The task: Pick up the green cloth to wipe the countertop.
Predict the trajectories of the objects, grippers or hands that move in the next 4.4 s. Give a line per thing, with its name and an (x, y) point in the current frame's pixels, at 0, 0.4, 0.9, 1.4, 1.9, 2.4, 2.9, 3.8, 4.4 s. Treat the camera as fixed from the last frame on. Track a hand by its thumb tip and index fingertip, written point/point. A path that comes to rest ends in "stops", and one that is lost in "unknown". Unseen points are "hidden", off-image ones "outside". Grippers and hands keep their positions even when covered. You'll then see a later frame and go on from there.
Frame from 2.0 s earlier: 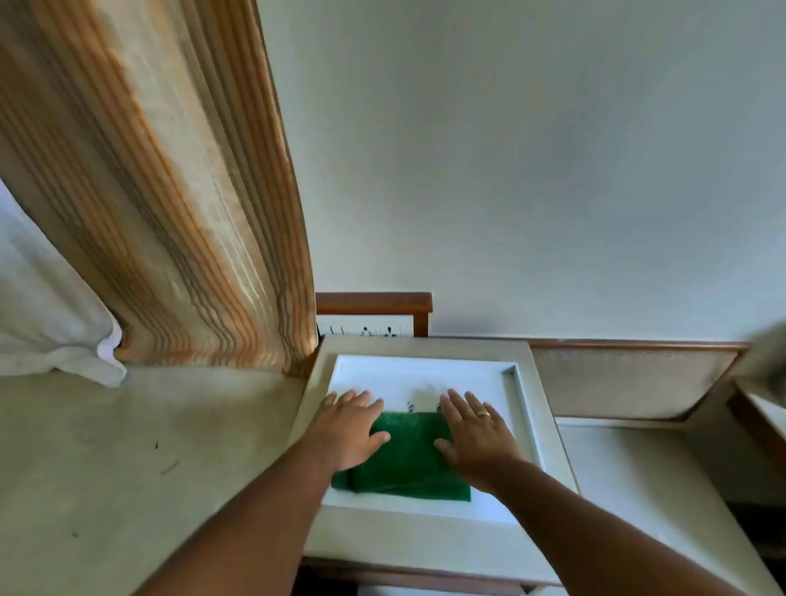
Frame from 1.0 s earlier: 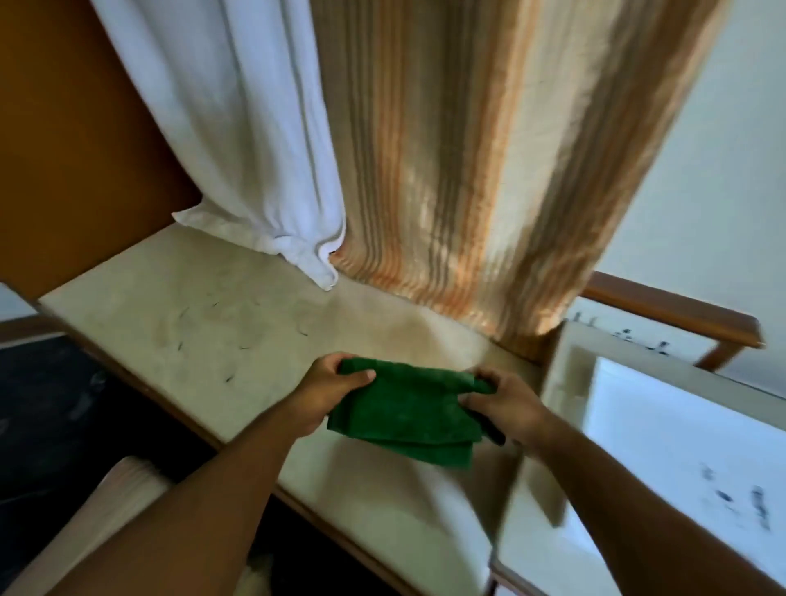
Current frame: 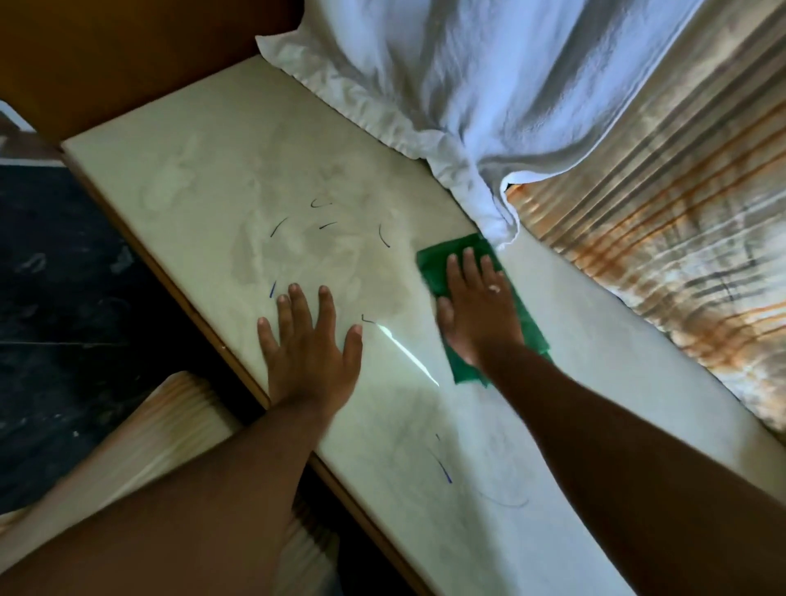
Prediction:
green cloth: (476, 310) (527, 336) (520, 354) (581, 444) (523, 550) (545, 527) (423, 344) (417, 280) (436, 248)
left hand: (352, 329)/(318, 291) (355, 326)/(321, 287) (356, 327)/(324, 288) (351, 327)/(318, 291) (351, 331)/(317, 295) (361, 334)/(325, 297) (284, 253)/(257, 212) (232, 219)/(201, 191) (237, 218)/(204, 187)
right hand: (442, 301)/(453, 258) (489, 316)/(500, 275) (491, 336)/(492, 296) (542, 423)/(547, 375) (469, 544)/(446, 500) (501, 505)/(481, 477) (381, 325)/(397, 284) (386, 256)/(414, 227) (411, 223)/(427, 195)

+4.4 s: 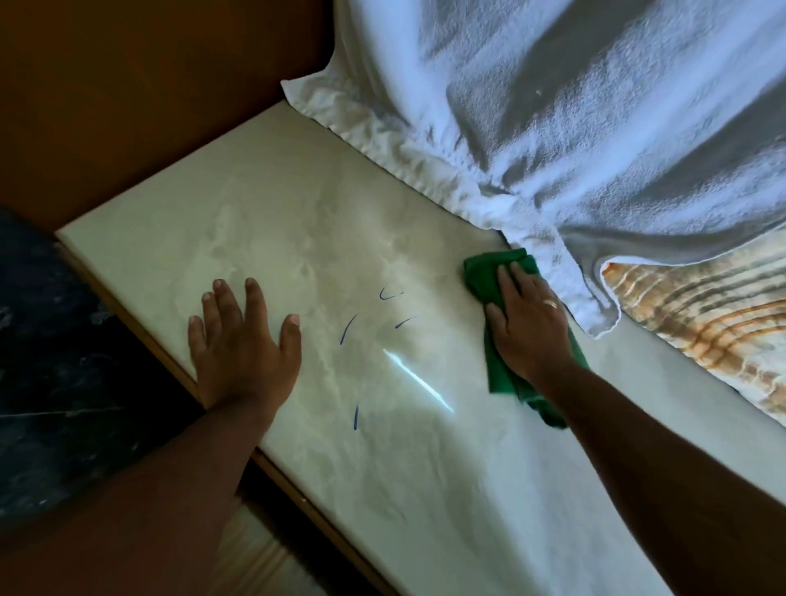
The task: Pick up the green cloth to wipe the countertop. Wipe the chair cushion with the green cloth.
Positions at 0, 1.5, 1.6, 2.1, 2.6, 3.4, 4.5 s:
green cloth: (522, 334) (410, 478) (415, 422) (396, 336) (623, 481) outside outside
left hand: (289, 318)/(244, 280) (283, 319)/(239, 282) (286, 320)/(242, 282) (273, 319)/(236, 280) (284, 315)/(235, 277) (535, 570)/(523, 543) outside
right hand: (490, 306)/(502, 270) (374, 543)/(334, 459) (374, 463)/(343, 386) (347, 346)/(336, 299) (582, 450)/(602, 411) outside outside

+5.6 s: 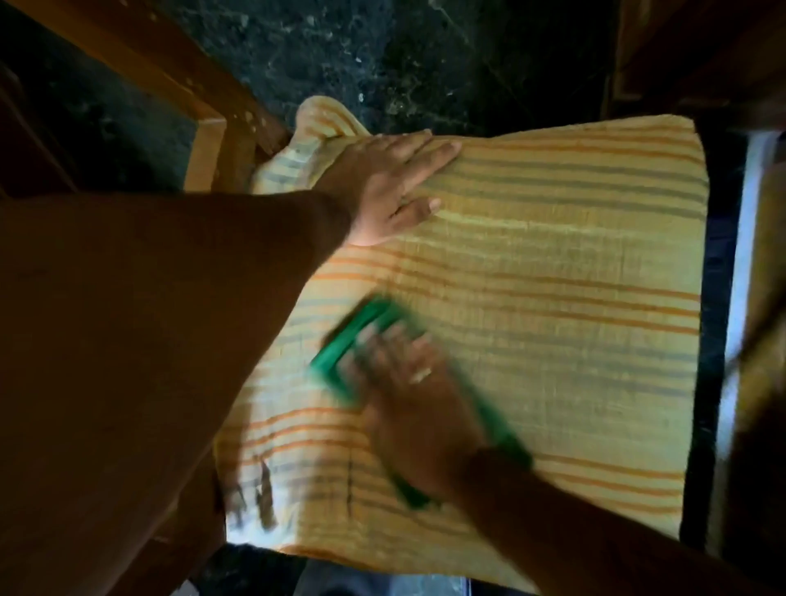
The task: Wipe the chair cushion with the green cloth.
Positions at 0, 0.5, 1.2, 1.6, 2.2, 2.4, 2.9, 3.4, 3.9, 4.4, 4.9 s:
green cloth: (411, 399) (621, 220) (596, 362) (416, 487) (641, 316) (491, 364) (659, 195) (375, 393) (385, 355) (300, 473) (596, 306)
left hand: (435, 202)/(448, 143) (432, 192)/(442, 137) (361, 313)/(333, 252) (331, 313)/(308, 250) (328, 300)/(285, 246) (450, 230)/(443, 161) (439, 168)/(436, 119) (430, 168)/(430, 114) (386, 202)/(377, 138) (374, 202)/(375, 148) (381, 202)/(382, 144)
right hand: (379, 406)/(359, 353) (600, 192)/(625, 136) (565, 357)/(570, 293) (394, 505)/(356, 465) (620, 301)/(629, 247) (453, 395)/(431, 342) (638, 167)/(664, 120) (288, 469)/(282, 411) (360, 383)/(359, 302) (287, 480)/(271, 461) (588, 299)/(584, 263)

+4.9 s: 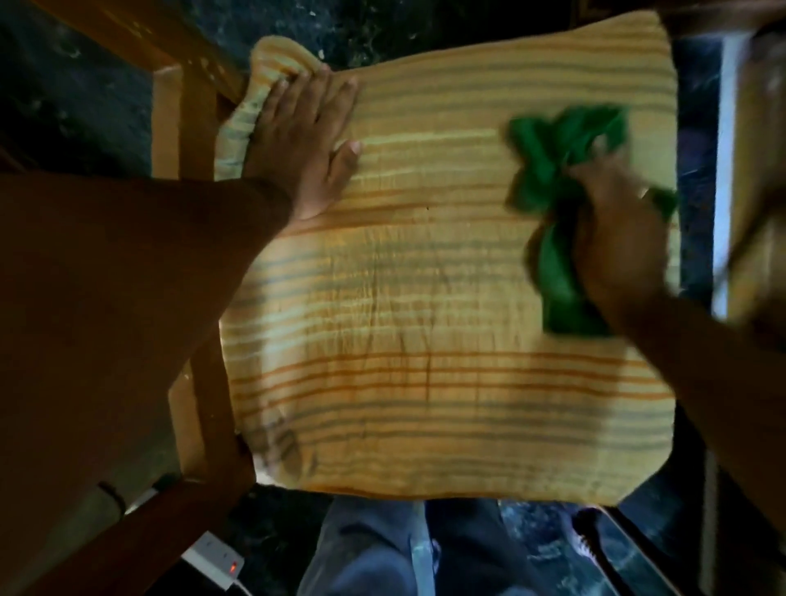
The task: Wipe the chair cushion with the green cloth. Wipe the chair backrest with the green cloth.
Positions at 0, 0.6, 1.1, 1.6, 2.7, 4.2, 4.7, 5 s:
green cloth: (580, 215) (647, 450) hidden hidden hidden hidden hidden hidden
left hand: (355, 141)/(347, 80) (313, 148)/outside unknown
right hand: (571, 209)/(564, 173) (653, 456)/(618, 352) unknown

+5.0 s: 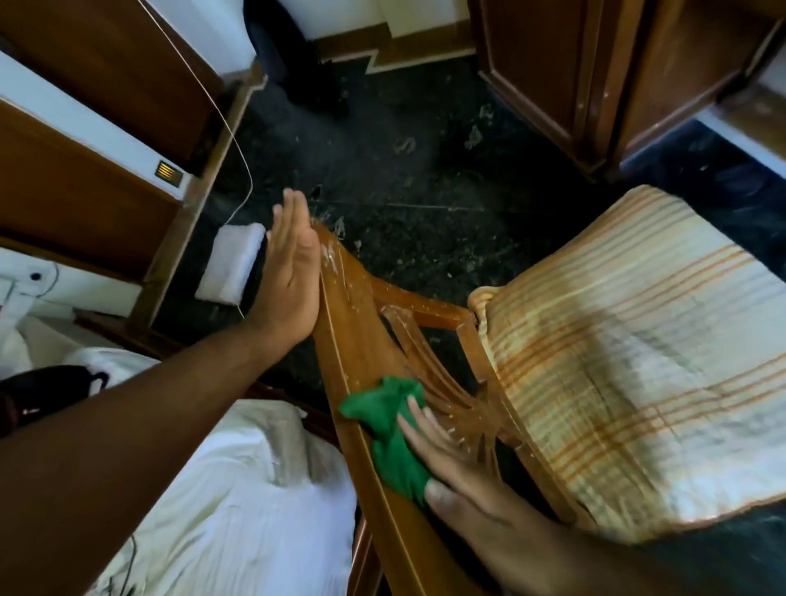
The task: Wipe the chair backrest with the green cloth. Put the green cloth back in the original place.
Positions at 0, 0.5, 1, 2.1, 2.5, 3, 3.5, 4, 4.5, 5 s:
green cloth: (399, 442) (342, 268) (347, 264) (293, 322) (346, 336) (373, 384) outside outside hidden hidden
left hand: (314, 236)/(300, 194) (322, 223)/(299, 190) (323, 220)/(310, 193) (288, 251)/(294, 192) (312, 297)/(335, 285) (329, 343)/(351, 318) outside/(454, 562) (651, 577)/(643, 576) unknown
right hand: (416, 459)/(384, 401) (344, 280)/(338, 235) (337, 228)/(335, 198) (279, 368)/(304, 275) (319, 501)/(405, 392) (398, 501)/(490, 401) outside/(510, 573) outside unknown

